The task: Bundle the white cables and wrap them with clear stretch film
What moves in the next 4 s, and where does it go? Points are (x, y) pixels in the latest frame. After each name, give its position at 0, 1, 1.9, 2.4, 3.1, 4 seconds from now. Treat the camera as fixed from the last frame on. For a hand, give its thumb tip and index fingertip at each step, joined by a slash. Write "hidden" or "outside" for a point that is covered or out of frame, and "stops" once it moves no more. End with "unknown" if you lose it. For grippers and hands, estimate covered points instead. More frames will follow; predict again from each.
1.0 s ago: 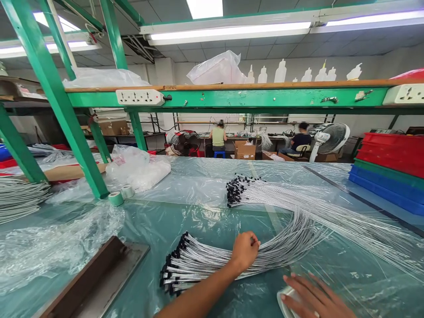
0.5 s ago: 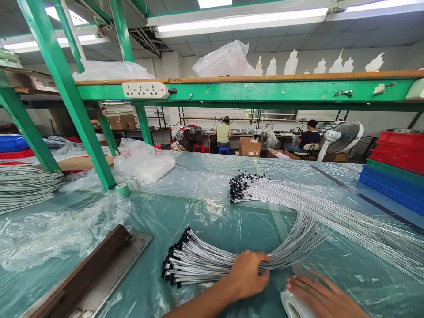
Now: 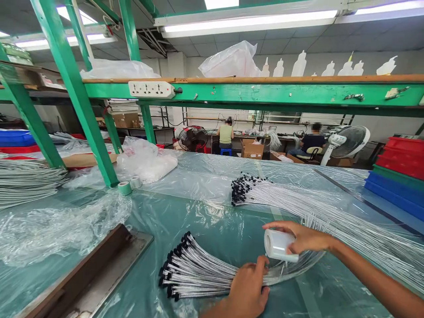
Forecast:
bundle of white cables with black connectors: (264, 275) (263, 275) (262, 260) (262, 258) (258, 231) (262, 233)
roll of clear stretch film: (281, 245) (264, 239) (261, 233) (259, 231) hidden (288, 271)
left hand: (267, 292)/(270, 266) (265, 277)/(270, 270) (259, 257)/(265, 254) (259, 262)/(267, 253) (256, 238)/(263, 225) (259, 241)/(264, 227)
right hand: (290, 250)/(265, 229) (270, 251)/(260, 225) (265, 236)/(258, 219) (289, 277)/(282, 265) (261, 231)/(257, 228) (284, 247)/(281, 263)

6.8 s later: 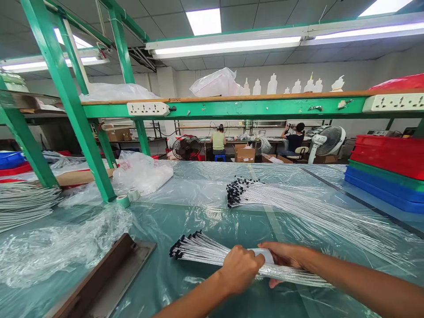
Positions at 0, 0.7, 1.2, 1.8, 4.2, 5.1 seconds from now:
bundle of white cables with black connectors: (255, 267) (260, 245) (252, 221) (250, 226) (260, 231) (251, 222)
roll of clear stretch film: (263, 257) (259, 255) (264, 276) (284, 268) (257, 242) (294, 243)
left hand: (255, 267)/(256, 263) (255, 247)/(255, 249) (242, 226)/(252, 212) (242, 225)/(245, 222) (254, 233)/(261, 228) (251, 223)/(250, 226)
right hand: (254, 242)/(262, 264) (267, 264)/(263, 249) (261, 255)/(253, 252) (280, 239)/(276, 229) (253, 249)/(248, 228) (296, 225)/(262, 217)

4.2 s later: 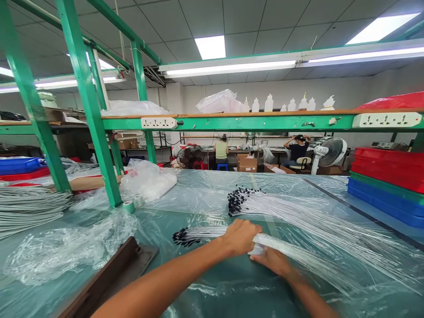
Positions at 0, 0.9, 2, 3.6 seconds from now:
bundle of white cables with black connectors: (258, 238) (250, 229) (258, 272) (262, 273)
roll of clear stretch film: (257, 251) (285, 245) (276, 246) (282, 218)
left hand: (253, 240)/(260, 236) (250, 231)/(249, 234) (254, 264)/(258, 262) (253, 267)/(268, 253)
right hand: (253, 258)/(248, 237) (286, 228)/(259, 222) (273, 226)/(273, 275) (280, 207)/(273, 211)

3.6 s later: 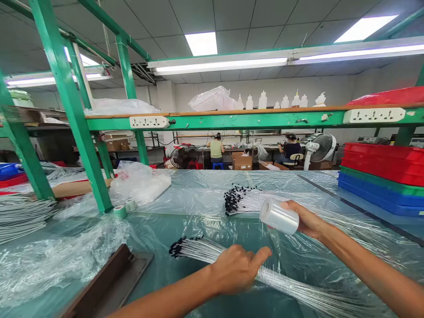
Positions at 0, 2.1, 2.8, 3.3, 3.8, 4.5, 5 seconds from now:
bundle of white cables with black connectors: (262, 274) (261, 246) (263, 253) (258, 269) (258, 276) (264, 279) (264, 275)
roll of clear stretch film: (279, 216) (268, 281) (303, 306) (277, 256) (270, 264) (269, 260) (267, 242)
left hand: (252, 268)/(267, 253) (254, 253)/(257, 253) (256, 260)/(264, 252) (270, 286)/(248, 267) (273, 293)/(256, 271) (266, 276)/(247, 273) (275, 300)/(248, 272)
right hand: (277, 205)/(270, 209) (265, 290)/(276, 261) (300, 273)/(274, 286) (277, 229)/(264, 255) (277, 231)/(276, 292) (281, 239)/(271, 236) (273, 230)/(259, 221)

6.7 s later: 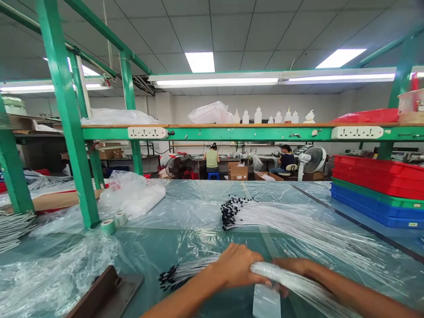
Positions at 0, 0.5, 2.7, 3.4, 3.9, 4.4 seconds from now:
bundle of white cables with black connectors: (261, 269) (258, 268) (266, 260) (266, 256) (267, 260) (268, 263)
small black snips: hidden hidden hidden (306, 295) (296, 292) (296, 299)
left hand: (272, 286)/(259, 273) (265, 280)/(255, 270) (280, 284)/(269, 263) (281, 282)/(272, 253) (283, 284)/(271, 264) (284, 289)/(271, 268)
right hand: (266, 278)/(266, 282) (275, 255)/(264, 260) unknown

